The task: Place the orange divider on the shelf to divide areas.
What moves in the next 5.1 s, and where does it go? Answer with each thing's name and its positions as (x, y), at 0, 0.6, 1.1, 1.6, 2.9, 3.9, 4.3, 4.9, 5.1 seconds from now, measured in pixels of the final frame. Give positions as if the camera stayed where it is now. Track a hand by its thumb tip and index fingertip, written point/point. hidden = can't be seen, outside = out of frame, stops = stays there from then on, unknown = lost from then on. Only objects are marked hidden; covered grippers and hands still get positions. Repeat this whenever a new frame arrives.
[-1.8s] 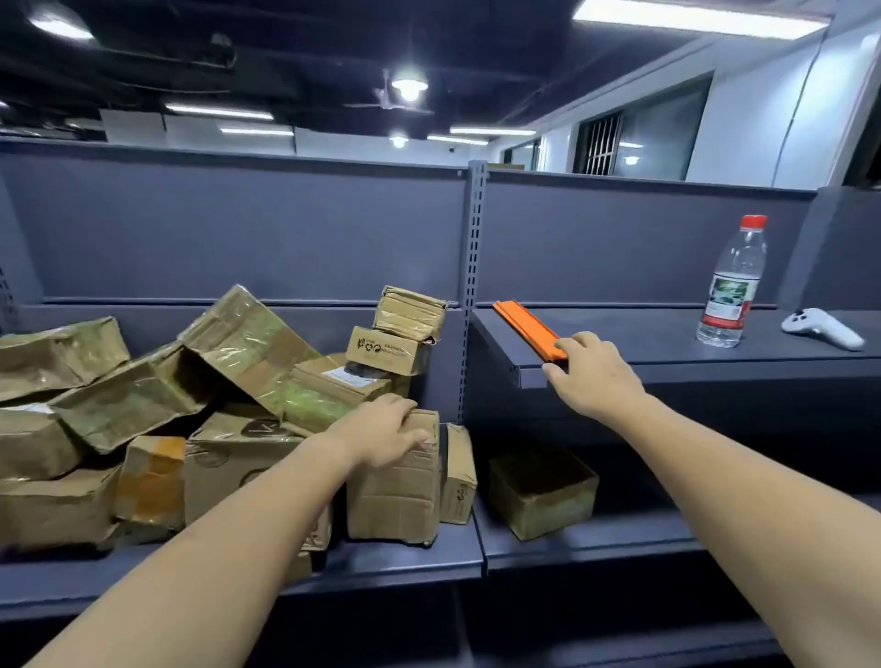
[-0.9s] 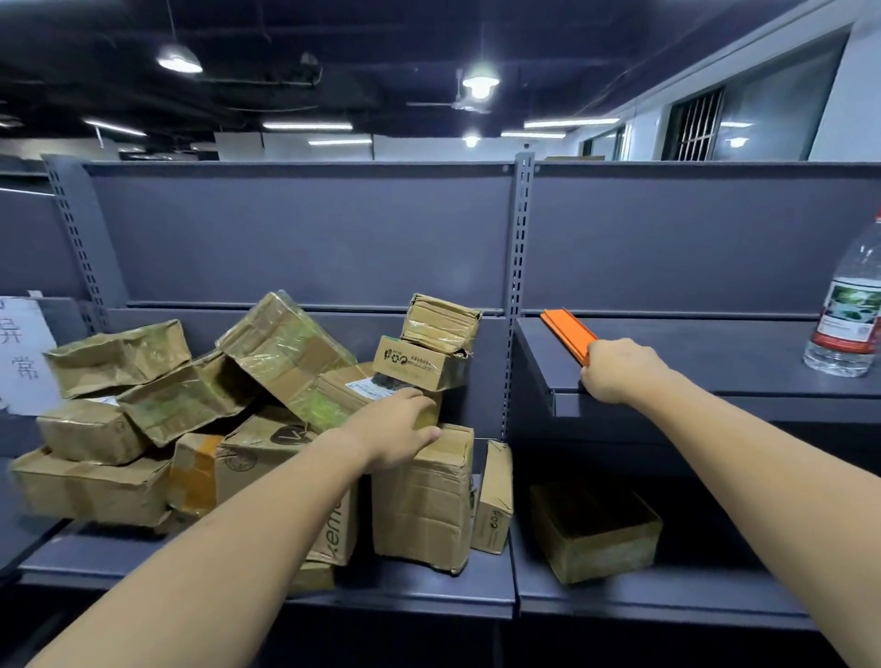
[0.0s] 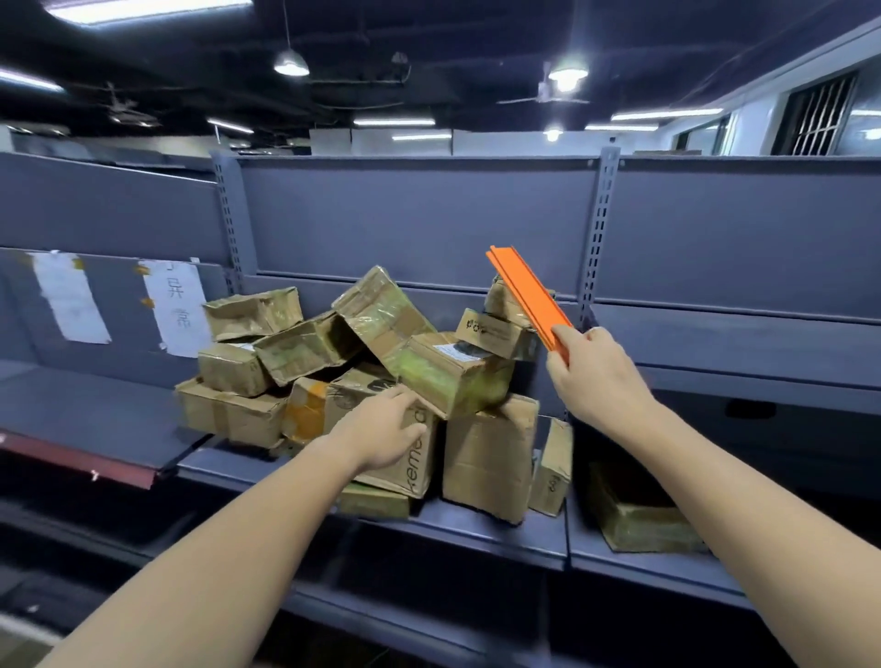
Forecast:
orange divider strip: (529, 299) (269, 419) (106, 464) (43, 429) outside outside (4, 358) outside outside
left hand: (422, 423)/(415, 395) (156, 527)/(152, 494) outside outside outside outside outside outside outside
right hand: (547, 345)/(551, 331) (295, 466)/(304, 448) (138, 505)/(152, 491) (74, 458)/(87, 450) outside outside outside (18, 419)/(41, 414) (36, 418)/(58, 416)

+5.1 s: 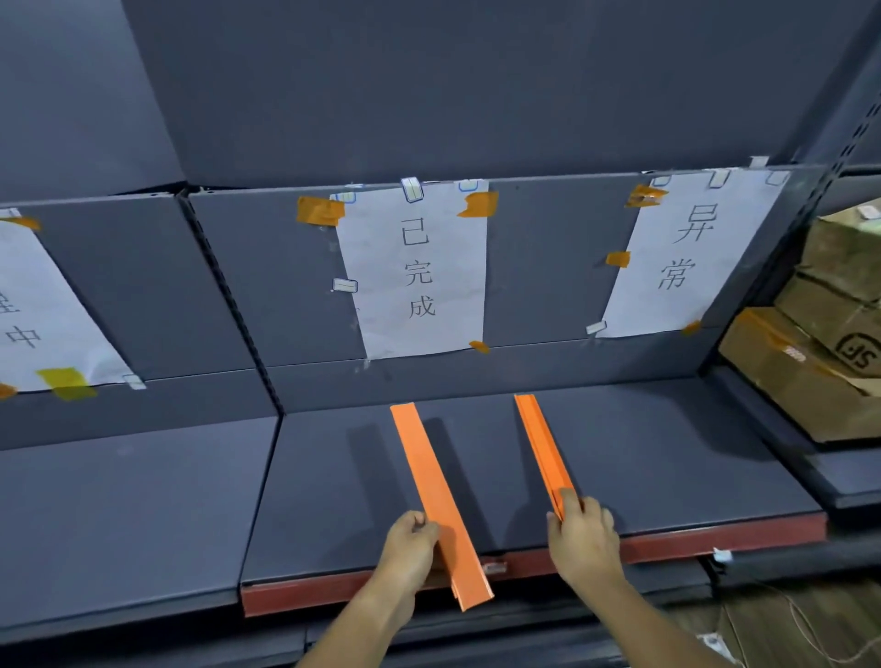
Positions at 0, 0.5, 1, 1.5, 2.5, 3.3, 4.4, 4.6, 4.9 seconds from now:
orange divider strip: (548, 459) (547, 453) (548, 452) (545, 439) stops
orange divider strip: hidden hidden hidden hidden (46, 584) (244, 481) (225, 492) stops
orange divider strip: (440, 503) (451, 498) (445, 515) (394, 540) outside (17, 546) outside outside outside
left hand: (433, 531)/(438, 539) (439, 525)/(444, 531) (433, 539)/(439, 547) (401, 569)/(407, 569) outside (61, 594)/(58, 585) outside outside outside
right hand: (550, 513)/(561, 494) (549, 507)/(563, 489) (554, 504)/(561, 493) (418, 533)/(417, 511) outside/(102, 626) (240, 561)/(259, 531) (74, 576)/(100, 549) (37, 605)/(57, 577) (18, 622)/(38, 588)

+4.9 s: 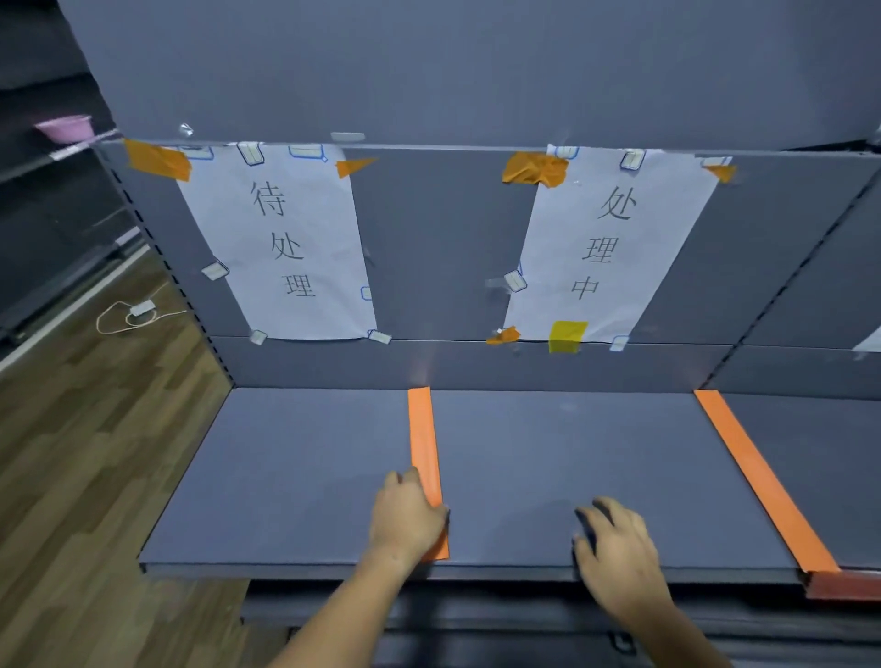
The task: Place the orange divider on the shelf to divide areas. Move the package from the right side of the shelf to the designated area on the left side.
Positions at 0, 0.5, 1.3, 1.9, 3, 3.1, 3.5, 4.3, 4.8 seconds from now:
left hand: (444, 505)/(421, 488) (444, 506)/(431, 490) (753, 455)/(733, 414) outside outside outside outside outside outside
right hand: (582, 561)/(585, 532) (574, 544)/(575, 519) (815, 509)/(820, 469) outside outside outside outside outside outside

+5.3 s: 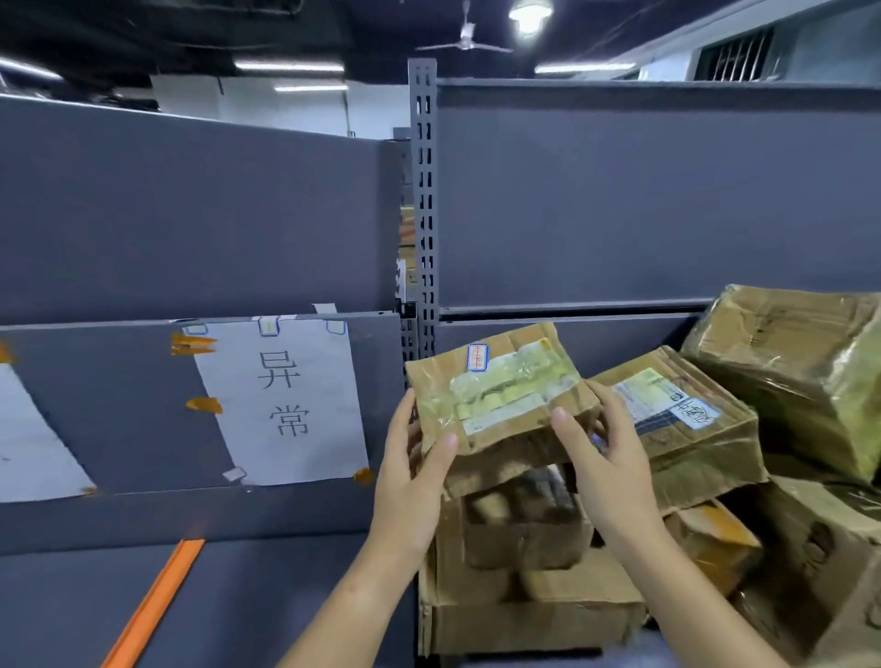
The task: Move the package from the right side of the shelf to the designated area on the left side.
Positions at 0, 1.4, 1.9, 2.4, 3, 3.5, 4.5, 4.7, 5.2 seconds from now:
crumpled taped package with green label: (501, 402) outside outside outside outside outside outside stops
left hand: (446, 435)/(415, 386) outside outside outside outside outside outside outside outside
right hand: (556, 412)/(569, 383) outside outside outside outside outside outside outside outside

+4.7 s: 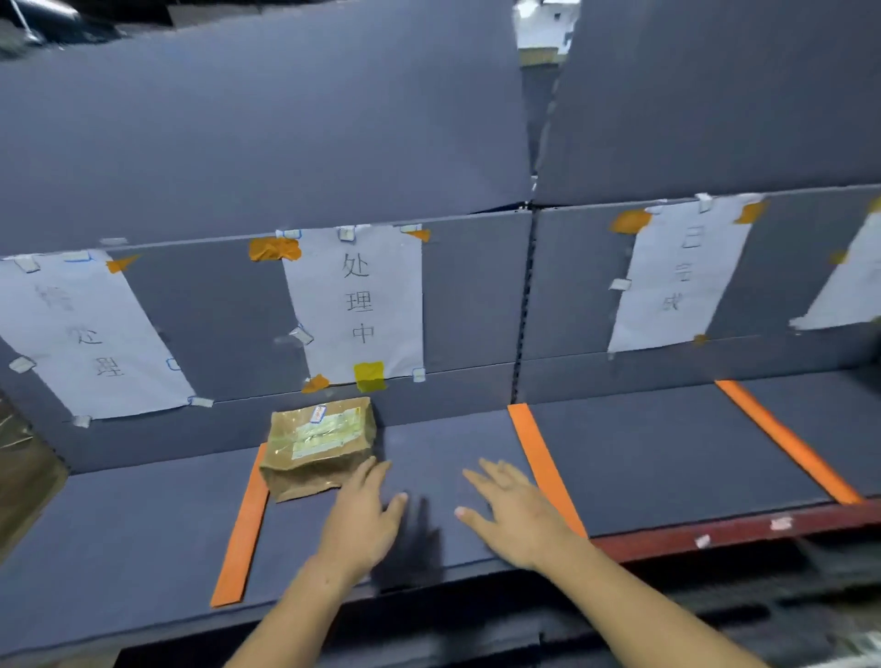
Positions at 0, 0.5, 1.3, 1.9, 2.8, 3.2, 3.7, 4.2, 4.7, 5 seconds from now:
left hand: (404, 492)/(390, 461) (724, 529)/(696, 478) outside outside outside outside outside outside outside outside
right hand: (460, 504)/(469, 461) (805, 579)/(800, 527) outside outside outside outside outside outside outside outside

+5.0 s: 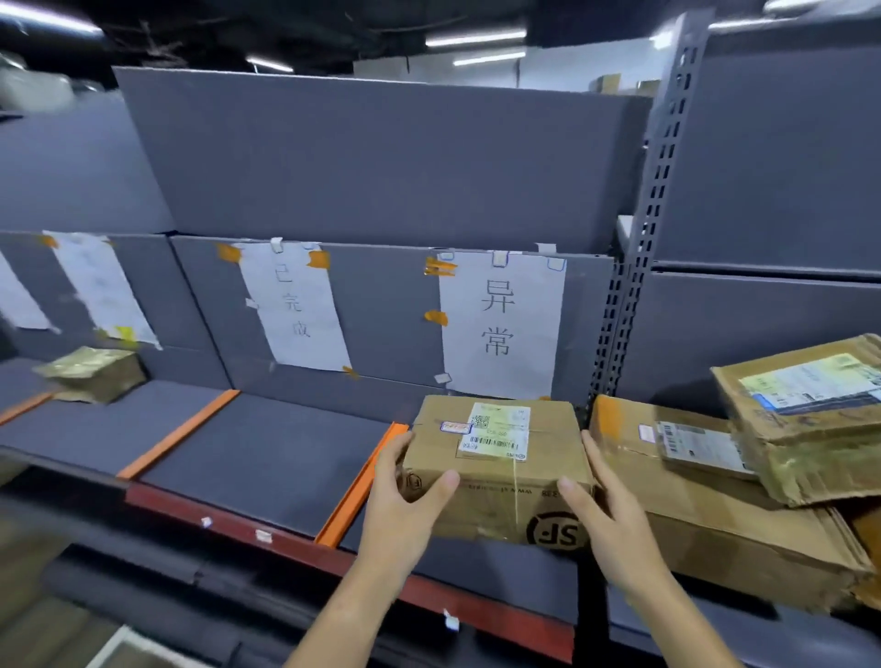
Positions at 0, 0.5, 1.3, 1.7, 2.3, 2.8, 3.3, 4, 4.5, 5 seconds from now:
SF logo cardboard box: (497, 466) (252, 479) (92, 469) (124, 442) (182, 420) (201, 412) (209, 411) (209, 396) (209, 396) hidden
left hand: (452, 476)/(420, 433) (135, 498)/(102, 471) outside (26, 433)/(10, 412) (72, 410)/(74, 389) (80, 397)/(78, 392) (71, 398)/(76, 392) (60, 422)/(89, 398) (114, 503)/(163, 467) (269, 565)/(318, 527)
right hand: (551, 470)/(581, 423) (227, 471)/(273, 416) (46, 438)/(78, 400) (82, 408)/(118, 378) (117, 403)/(147, 373) (123, 392)/(152, 381) (120, 391)/(149, 388) (77, 439)/(123, 417) (86, 570)/(160, 549) outside

